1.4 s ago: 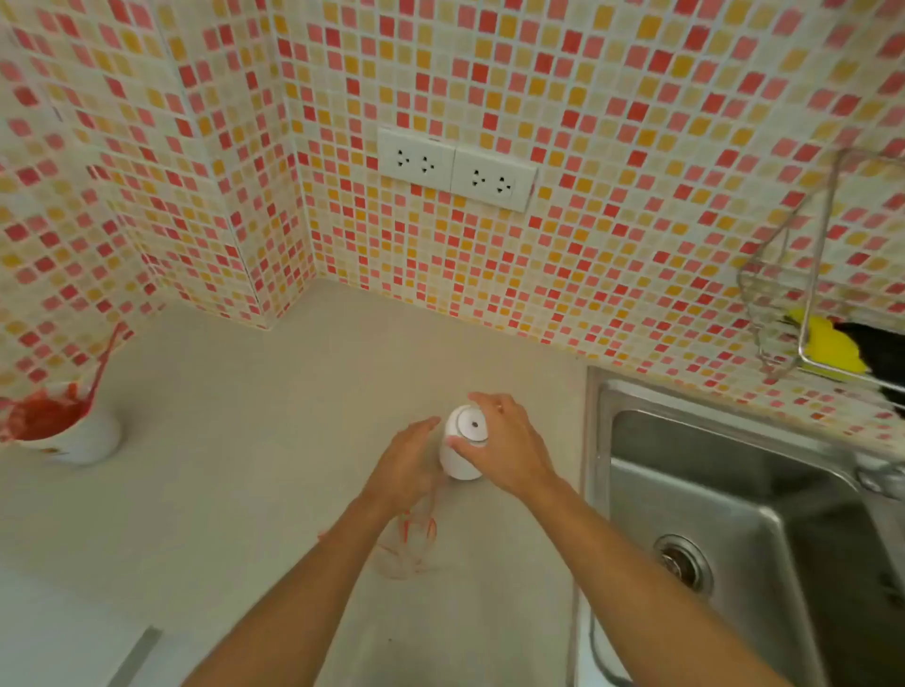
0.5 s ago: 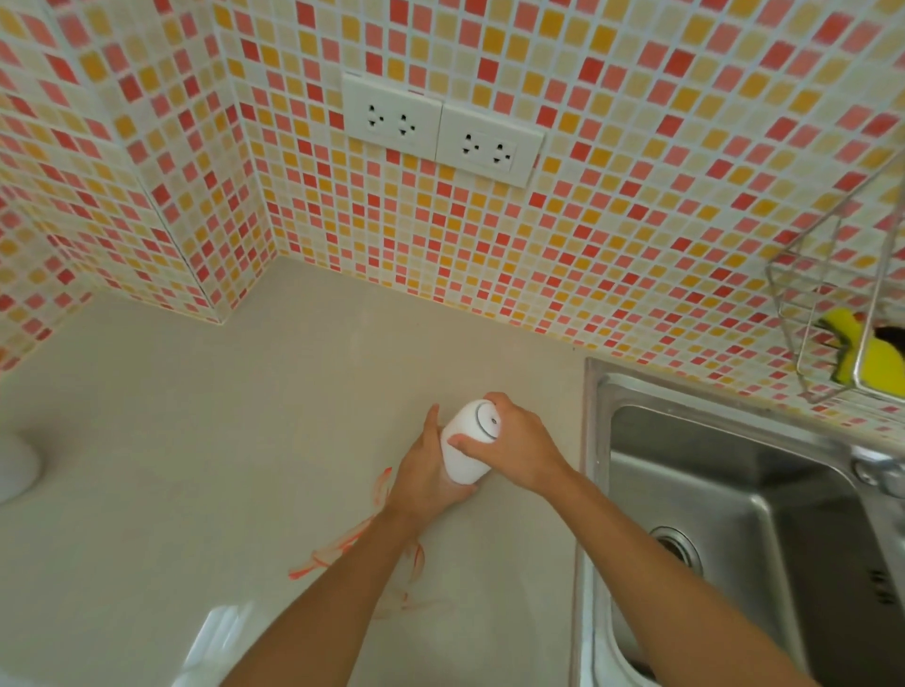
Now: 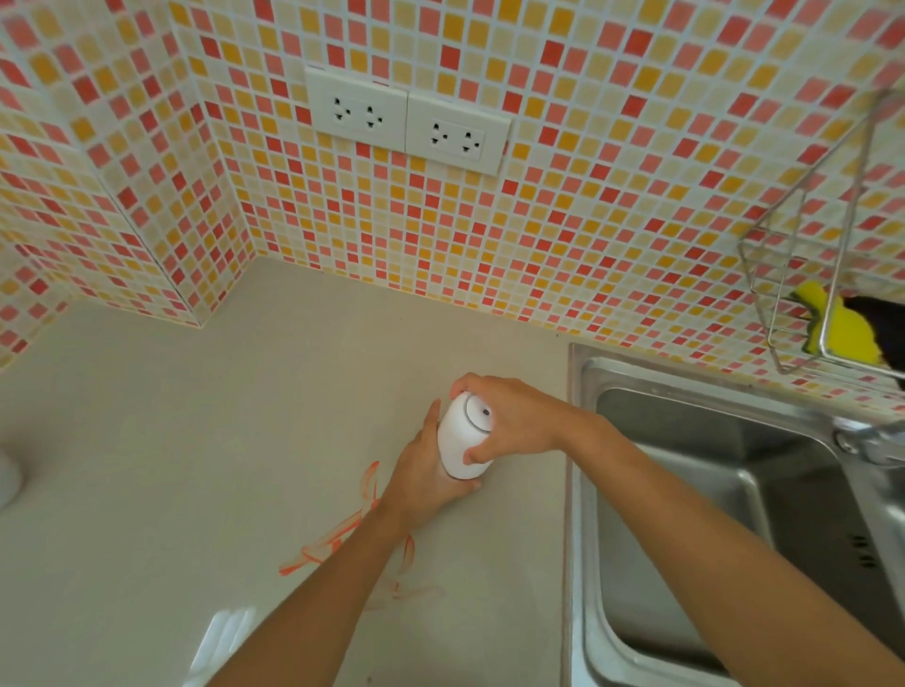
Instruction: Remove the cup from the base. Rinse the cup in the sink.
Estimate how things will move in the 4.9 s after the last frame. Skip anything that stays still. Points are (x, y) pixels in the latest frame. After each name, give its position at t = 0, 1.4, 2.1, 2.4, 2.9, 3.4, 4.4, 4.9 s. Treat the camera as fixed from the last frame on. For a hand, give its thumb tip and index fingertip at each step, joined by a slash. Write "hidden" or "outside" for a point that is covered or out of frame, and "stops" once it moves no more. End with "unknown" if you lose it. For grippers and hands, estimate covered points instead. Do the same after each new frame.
clear plastic cup: hidden (392, 439) (549, 570) (684, 610) (674, 586) (682, 577) (874, 471) outside
white blender base: (465, 435) (472, 479) (461, 485) stops
left hand: (489, 479)/(445, 398) (430, 475)/(375, 428) (589, 625)/(533, 534) (717, 662)/(673, 581) (654, 620)/(668, 566) (642, 596)/(675, 544) (896, 518)/(867, 449) outside
right hand: (463, 456)/(452, 396) (458, 530)/(483, 460) (654, 623)/(659, 580) outside/(762, 646) (791, 679)/(767, 647) (776, 673)/(764, 635) (884, 475)/(881, 447) (871, 490)/(857, 453)

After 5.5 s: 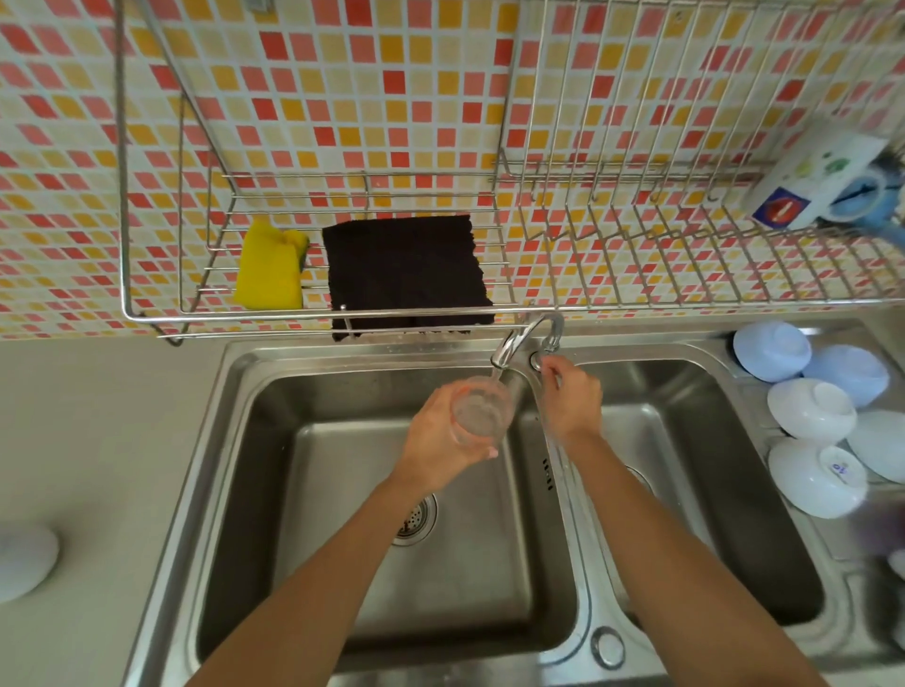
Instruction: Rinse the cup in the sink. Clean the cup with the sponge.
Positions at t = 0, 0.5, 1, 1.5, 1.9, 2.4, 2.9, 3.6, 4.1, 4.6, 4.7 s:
clear plastic cup: (479, 412) (466, 408) (490, 424) (474, 422) (471, 424) (424, 489) (414, 498) (384, 490) (279, 464) (222, 462) (222, 466)
yellow and green sponge: (270, 268) (270, 268) (270, 268) (270, 268) (270, 268) (270, 268) (270, 268) (270, 268) (270, 268) (265, 253) (253, 226)
left hand: (499, 453)/(483, 386) (493, 447)/(471, 386) (510, 466)/(496, 397) (499, 464)/(476, 398) (494, 464)/(463, 404) (433, 511)/(419, 472) (418, 502)/(401, 501) (400, 532)/(378, 466) (310, 511)/(277, 430) (253, 515)/(224, 422) (251, 518)/(224, 427)
right hand: (549, 370)/(542, 367) (569, 367)/(557, 360) (569, 369)/(556, 362) (570, 373)/(554, 363) (564, 392)/(567, 366) (541, 508)/(553, 472) (539, 513)/(554, 471) (496, 498)/(514, 454) (245, 269)/(252, 228) (232, 265)/(259, 240) (215, 236)/(230, 196)

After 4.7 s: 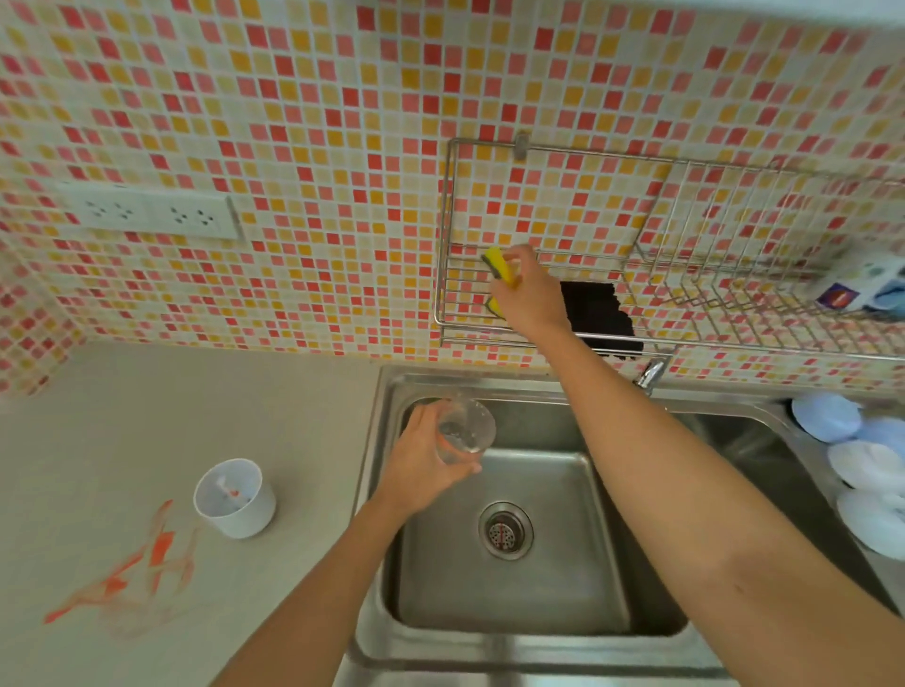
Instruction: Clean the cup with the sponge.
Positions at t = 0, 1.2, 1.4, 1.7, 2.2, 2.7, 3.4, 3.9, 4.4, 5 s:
clear plastic cup: (462, 431) (513, 424) (528, 424) (529, 421) (535, 410) (532, 423) (535, 423) (525, 419) (528, 417) (534, 417)
yellow and green sponge: (498, 276) (521, 438) (524, 442) (532, 441) (537, 430) (537, 431) (538, 429) (534, 428) stops
left hand: (485, 468)/(461, 406) (498, 448)/(510, 400) (516, 447)/(526, 397) (524, 442)/(530, 395) (552, 455)/(526, 390) (531, 449)/(532, 396) (531, 454)/(542, 396) (558, 460)/(516, 385) (530, 445)/(530, 387) (541, 445)/(548, 388)
right hand: (492, 279)/(499, 257) (544, 458)/(520, 440) (550, 453)/(526, 441) (557, 449)/(535, 439) (556, 444)/(549, 430) (575, 455)/(544, 435) (574, 450)/(547, 435) (565, 431)/(546, 428) (562, 441)/(537, 432) (566, 451)/(541, 432)

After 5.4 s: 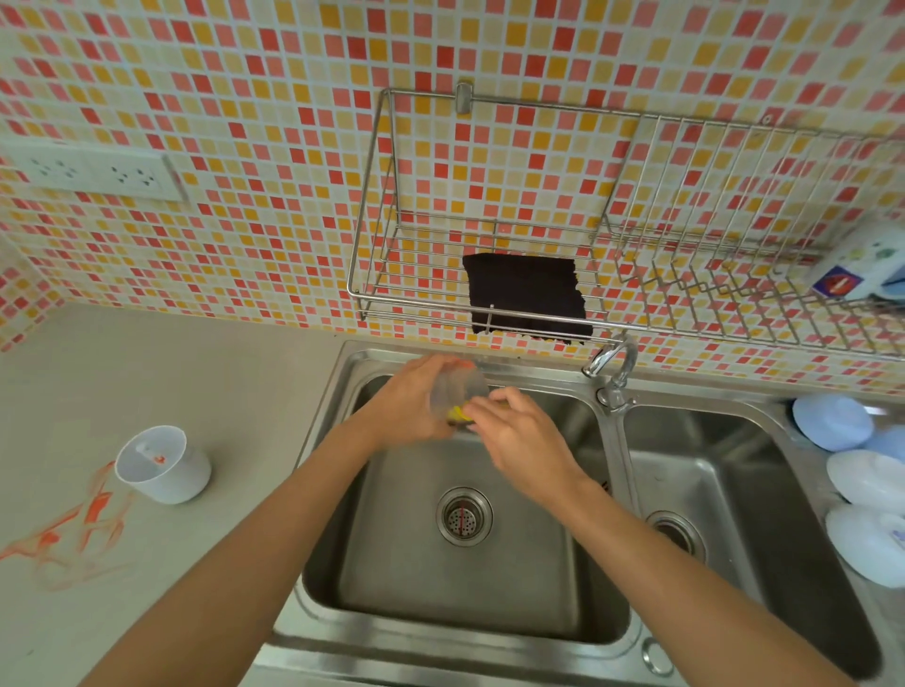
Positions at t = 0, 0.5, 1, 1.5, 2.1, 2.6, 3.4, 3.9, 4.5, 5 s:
clear plastic cup: (457, 394) (447, 376) (452, 398) (453, 410) (444, 388) (454, 403) (454, 403) (449, 383) (450, 388) (460, 404)
yellow and green sponge: (460, 415) (451, 410) (448, 419) (465, 420) (441, 411) (457, 403) (464, 416) (450, 415) (443, 408) (467, 416)
left hand: (462, 426)/(468, 358) (457, 412)/(443, 346) (443, 423)/(458, 367) (446, 445)/(465, 375) (450, 419)/(439, 356) (441, 425)/(461, 369) (452, 432)/(466, 365) (452, 418)/(443, 354) (446, 416)/(456, 354) (453, 432)/(468, 368)
right hand: (478, 430)/(468, 419) (456, 406)/(441, 386) (467, 435)/(443, 415) (493, 438)/(468, 421) (455, 420)/(443, 404) (482, 428)/(458, 409) (479, 432)/(465, 419) (454, 420)/(443, 398) (464, 418)/(444, 400) (495, 436)/(470, 415)

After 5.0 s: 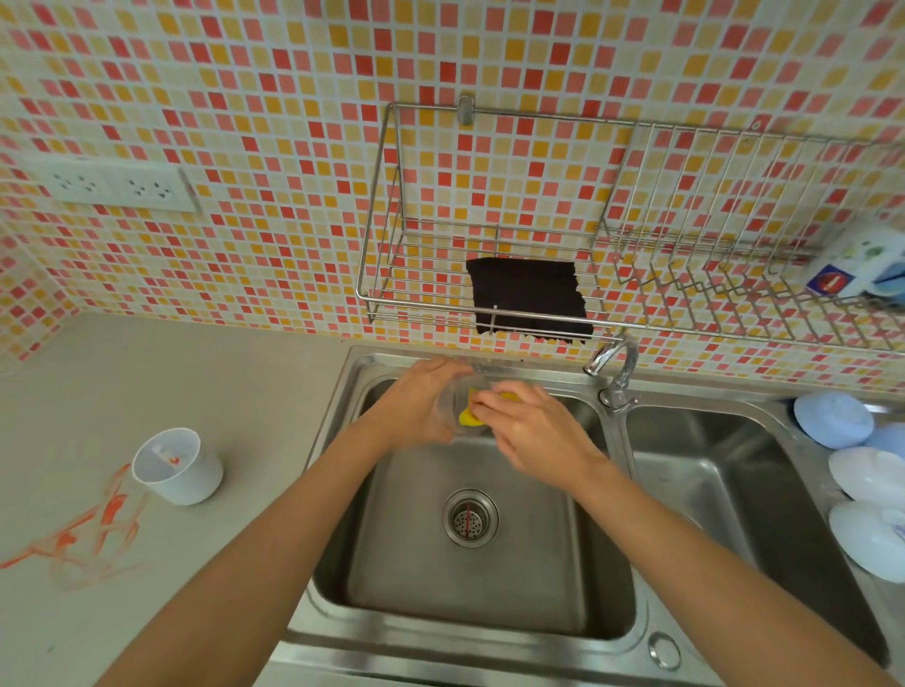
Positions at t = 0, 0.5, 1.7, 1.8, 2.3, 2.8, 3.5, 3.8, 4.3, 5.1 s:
clear plastic cup: (465, 402) (461, 391) (450, 411) (445, 415) (425, 411) (389, 434) (391, 442) (410, 423) (451, 437) (441, 454)
yellow and green sponge: (472, 414) (463, 415) (460, 417) (453, 425) (425, 440) (408, 429) (413, 451) (425, 439) (464, 437) (501, 450)
left hand: (459, 430)/(473, 367) (472, 436)/(447, 368) (443, 425)/(458, 375) (439, 435)/(456, 380) (424, 442)/(419, 380) (384, 464)/(403, 402) (386, 478)/(405, 403) (419, 467)/(403, 387) (446, 470)/(454, 405) (442, 486)/(436, 417)
right hand: (500, 433)/(476, 413) (474, 429)/(465, 422) (483, 445)/(458, 422) (469, 455)/(456, 433) (426, 451)/(419, 432) (432, 457)/(408, 437) (427, 478)/(406, 461) (437, 467)/(419, 448) (502, 467)/(467, 441) (516, 463)/(498, 444)

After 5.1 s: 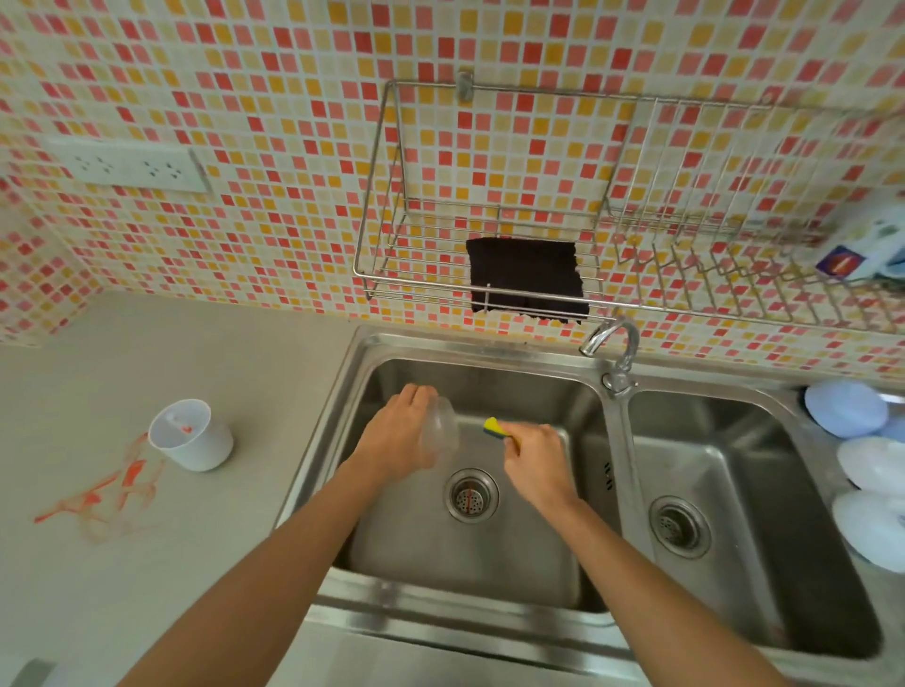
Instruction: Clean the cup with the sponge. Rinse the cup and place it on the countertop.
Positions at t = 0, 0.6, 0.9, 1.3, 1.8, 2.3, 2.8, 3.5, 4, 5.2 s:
clear plastic cup: (437, 429) (440, 426) (432, 422) (422, 410) (426, 413) (534, 398) (583, 386) (580, 410) (568, 393) (506, 466)
yellow and green sponge: (496, 428) (508, 423) (508, 354) (451, 236) (424, 265) stops
left hand: (437, 459)/(433, 394) (413, 439)/(449, 400) (404, 430)/(443, 390) (414, 432)/(429, 375) (430, 441)/(430, 377) (544, 429)/(532, 367) (599, 421)/(571, 360) (600, 439)/(573, 391) (594, 421)/(559, 375) (525, 500)/(505, 437)
right hand: (509, 440)/(493, 422) (515, 432)/(509, 414) (505, 359)/(500, 347) (452, 239)/(456, 234) (426, 241)/(421, 245) (621, 390)/(630, 374) (599, 404)/(583, 386) (610, 400)/(597, 400) (602, 391)/(598, 397) (586, 487)/(587, 467)

